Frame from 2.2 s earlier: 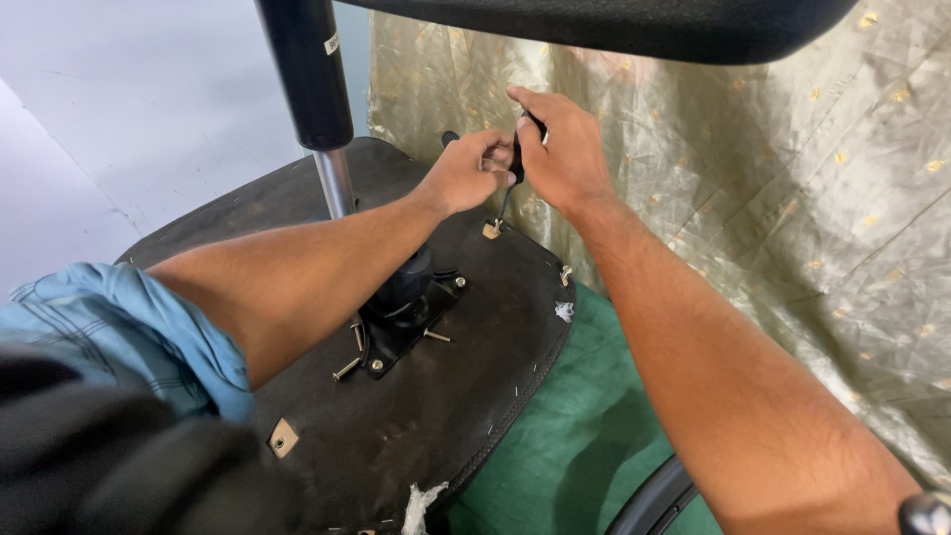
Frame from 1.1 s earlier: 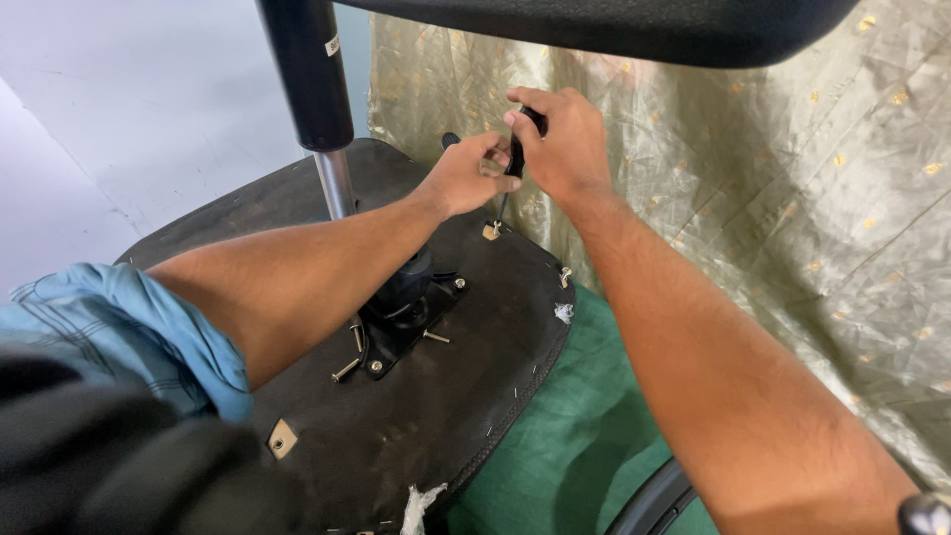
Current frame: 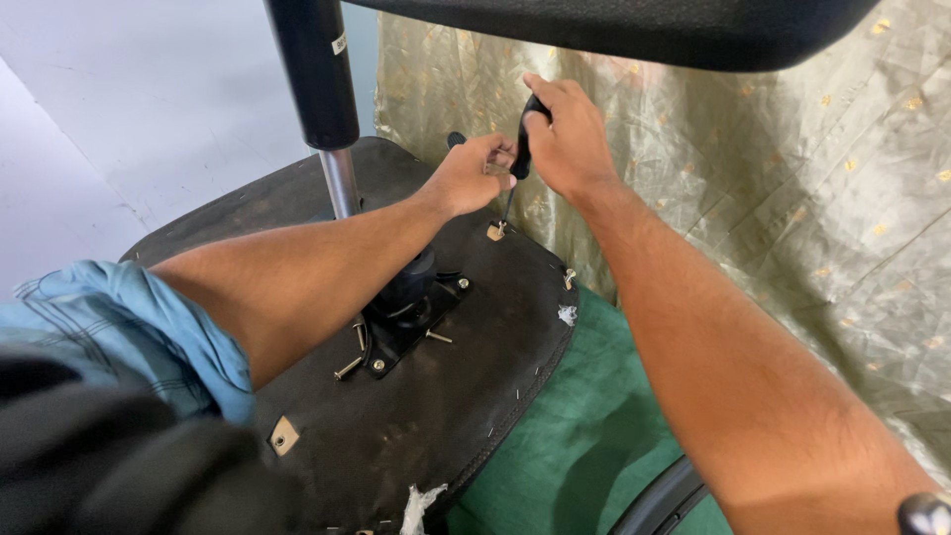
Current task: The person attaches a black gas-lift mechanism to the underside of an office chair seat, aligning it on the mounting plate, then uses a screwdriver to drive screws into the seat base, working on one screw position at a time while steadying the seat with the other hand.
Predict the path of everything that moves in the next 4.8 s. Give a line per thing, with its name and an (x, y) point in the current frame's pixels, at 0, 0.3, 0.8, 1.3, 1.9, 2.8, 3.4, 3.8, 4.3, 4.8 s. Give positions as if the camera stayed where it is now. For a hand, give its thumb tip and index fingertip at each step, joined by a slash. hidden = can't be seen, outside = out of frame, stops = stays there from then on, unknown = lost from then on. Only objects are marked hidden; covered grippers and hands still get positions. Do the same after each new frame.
left hand: (509, 183)/(514, 156) (505, 184)/(515, 161) (496, 180)/(515, 157) (501, 186)/(512, 171) (494, 185)/(515, 184) (501, 198)/(520, 198) (494, 211)/(518, 197) (494, 214)/(517, 196) (491, 218)/(516, 206) (492, 225)/(514, 215)
right hand: (533, 109)/(526, 69) (529, 121)/(527, 97) (519, 113)/(507, 100) (508, 122)/(506, 103) (525, 96)/(523, 75) (532, 107)/(529, 98) (530, 99)/(519, 67) (523, 98)/(520, 78) (519, 109)/(516, 78) (529, 113)/(518, 75)

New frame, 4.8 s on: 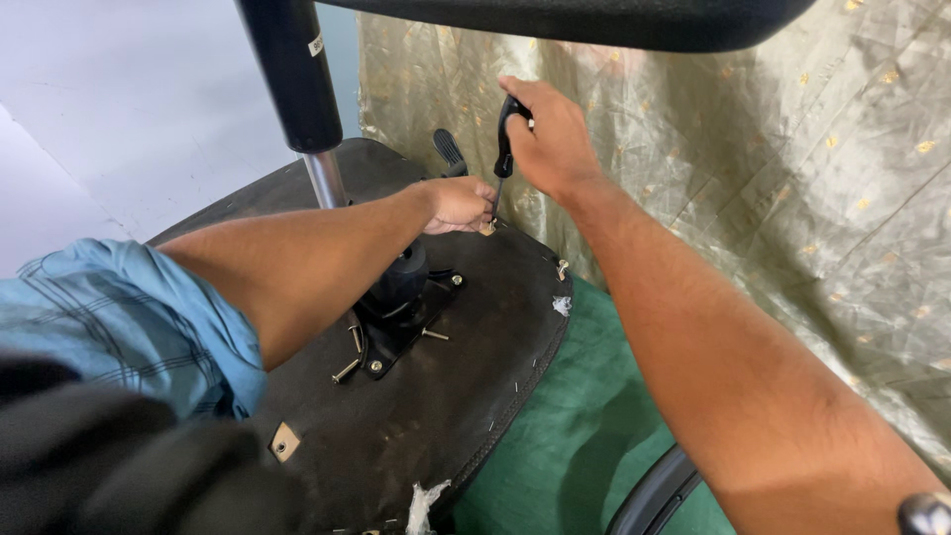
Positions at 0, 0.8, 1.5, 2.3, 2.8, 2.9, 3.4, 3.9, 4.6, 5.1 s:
black-handled screwdriver: (504, 162) (509, 160) (504, 166) (488, 163) (482, 163) (481, 166) (486, 165) stops
left hand: (483, 223)/(504, 212) (485, 201)/(512, 185) (508, 185)/(505, 158) (504, 162)/(481, 131) (488, 159)/(467, 102) (494, 157)/(470, 99) (492, 160)/(479, 91) (494, 158)/(480, 84) (497, 152)/(496, 88) (499, 147)/(485, 86)
right hand: (511, 110)/(498, 72) (514, 122)/(517, 92) (510, 135)/(509, 98) (482, 328)/(483, 306) (478, 352)/(481, 319) stops

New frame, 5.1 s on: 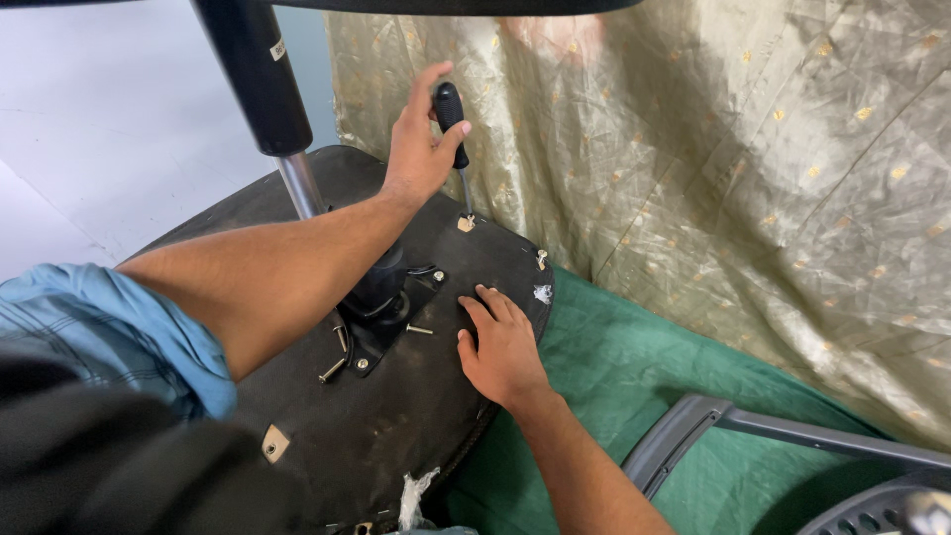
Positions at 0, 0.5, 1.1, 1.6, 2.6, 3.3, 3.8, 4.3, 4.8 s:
left hand: (463, 130)/(443, 70) (478, 141)/(446, 90) (463, 136)/(438, 82) (464, 135)/(442, 82) (459, 136)/(432, 71) (472, 134)/(449, 77) stops

